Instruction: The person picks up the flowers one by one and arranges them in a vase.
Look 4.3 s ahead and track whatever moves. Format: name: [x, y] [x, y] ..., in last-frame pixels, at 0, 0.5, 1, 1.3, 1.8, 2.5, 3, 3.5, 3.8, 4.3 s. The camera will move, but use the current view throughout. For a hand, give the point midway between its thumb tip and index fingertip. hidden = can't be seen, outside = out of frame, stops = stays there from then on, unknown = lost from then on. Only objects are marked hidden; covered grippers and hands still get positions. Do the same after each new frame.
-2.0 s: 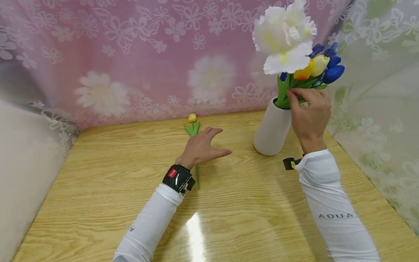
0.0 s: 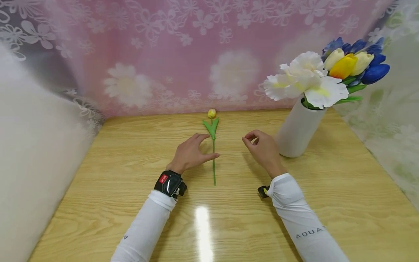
pale yellow tulip: [213, 136] [213, 136] [213, 136] [211, 137] [213, 137] [221, 118] [240, 87] [253, 70] [263, 61] [276, 46]
left hand: [217, 145] [207, 146] [199, 148] [196, 149] [196, 150] [204, 147] [212, 146] [219, 144] stops
right hand: [247, 139] [224, 149] [214, 155] [214, 157] [219, 157] [232, 143] [253, 120] [276, 102] [288, 92] [298, 82]

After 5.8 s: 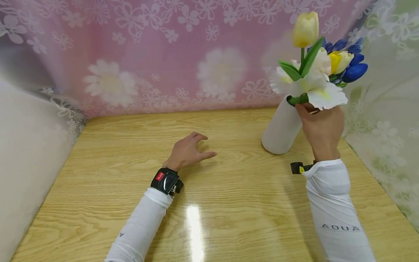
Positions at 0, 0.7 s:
right hand: [304, 102] [284, 120]

